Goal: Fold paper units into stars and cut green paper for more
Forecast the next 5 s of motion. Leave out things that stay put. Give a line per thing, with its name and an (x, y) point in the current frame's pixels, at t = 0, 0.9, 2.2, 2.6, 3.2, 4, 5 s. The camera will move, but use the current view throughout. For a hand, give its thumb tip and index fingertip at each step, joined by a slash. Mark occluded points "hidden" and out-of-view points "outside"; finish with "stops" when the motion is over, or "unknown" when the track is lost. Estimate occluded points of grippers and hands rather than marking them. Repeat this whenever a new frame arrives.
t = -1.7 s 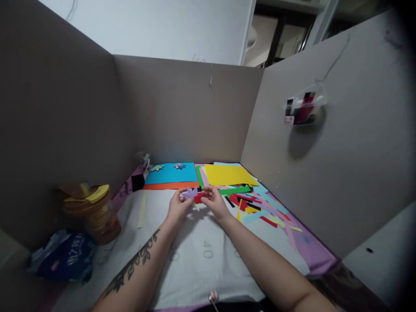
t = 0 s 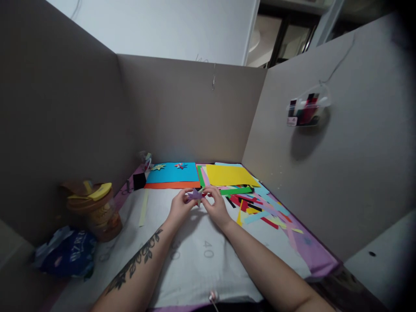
right hand: (204, 199)/(203, 194) (202, 200)/(199, 200) (200, 200)/(197, 201) (202, 199)/(200, 201) (202, 200)/(204, 191) (204, 200)/(203, 190) (202, 201)/(199, 200)

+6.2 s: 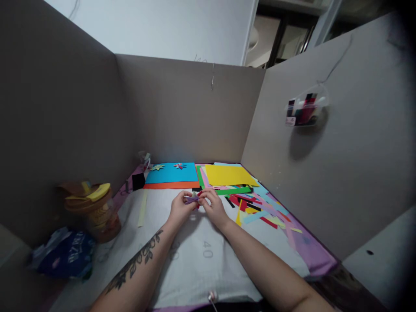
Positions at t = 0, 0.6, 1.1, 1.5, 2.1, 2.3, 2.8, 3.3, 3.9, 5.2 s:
right hand: (201, 199)/(200, 200) (202, 199)/(200, 201) (201, 199)/(205, 193) (199, 200)/(202, 191) (204, 198)/(205, 190) (203, 199)/(202, 195) (201, 201)/(200, 201) stops

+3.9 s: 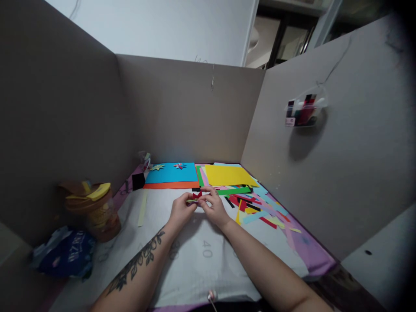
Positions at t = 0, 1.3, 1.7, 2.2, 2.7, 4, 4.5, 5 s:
right hand: (201, 201)/(198, 202) (201, 201)/(198, 202) (201, 200)/(203, 197) (200, 200)/(203, 190) (202, 201)/(203, 189) (202, 199)/(199, 201) stops

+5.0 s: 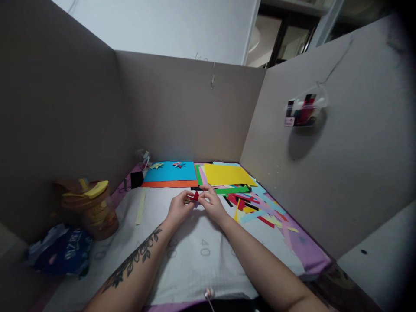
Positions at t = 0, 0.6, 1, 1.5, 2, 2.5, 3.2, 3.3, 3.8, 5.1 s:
right hand: (200, 198)/(200, 203) (200, 199)/(200, 199) (201, 197)/(199, 197) (200, 199)/(199, 198) (202, 197)/(199, 198) (201, 198)/(198, 199) (201, 198)/(196, 197) (200, 198)/(196, 197) (200, 198)/(198, 201) (201, 198)/(203, 189)

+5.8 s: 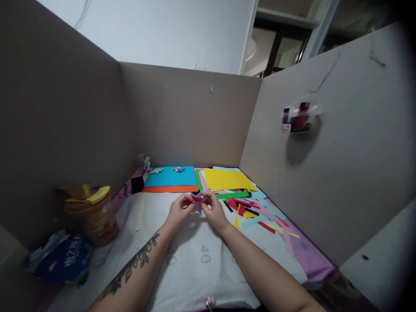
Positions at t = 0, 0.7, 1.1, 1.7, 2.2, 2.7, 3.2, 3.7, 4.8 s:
right hand: (203, 204)/(203, 196) (201, 204)/(196, 201) (201, 204)/(197, 206) (200, 204)/(203, 192) (203, 202)/(207, 191) (202, 203)/(204, 193) (203, 204)/(201, 198) (201, 205)/(198, 204) (200, 205)/(194, 204)

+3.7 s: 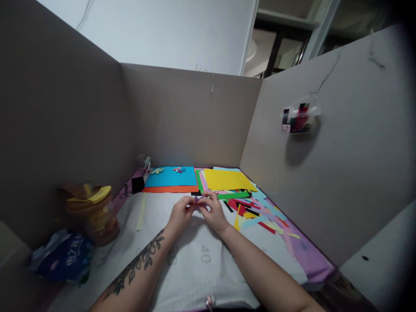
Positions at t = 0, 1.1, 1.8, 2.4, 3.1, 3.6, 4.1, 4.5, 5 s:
left hand: (194, 205)/(197, 205) (193, 207)/(196, 206) (197, 208)/(193, 202) (197, 205)/(189, 197) (197, 207)/(193, 198) (196, 207)/(197, 199) (196, 208)/(199, 204) stops
right hand: (201, 205)/(198, 205) (200, 205)/(195, 204) (200, 204)/(204, 196) (200, 204)/(204, 193) (203, 203)/(201, 201) (204, 203)/(201, 204) (204, 204)/(200, 204) (202, 205)/(195, 203) (201, 204)/(196, 203)

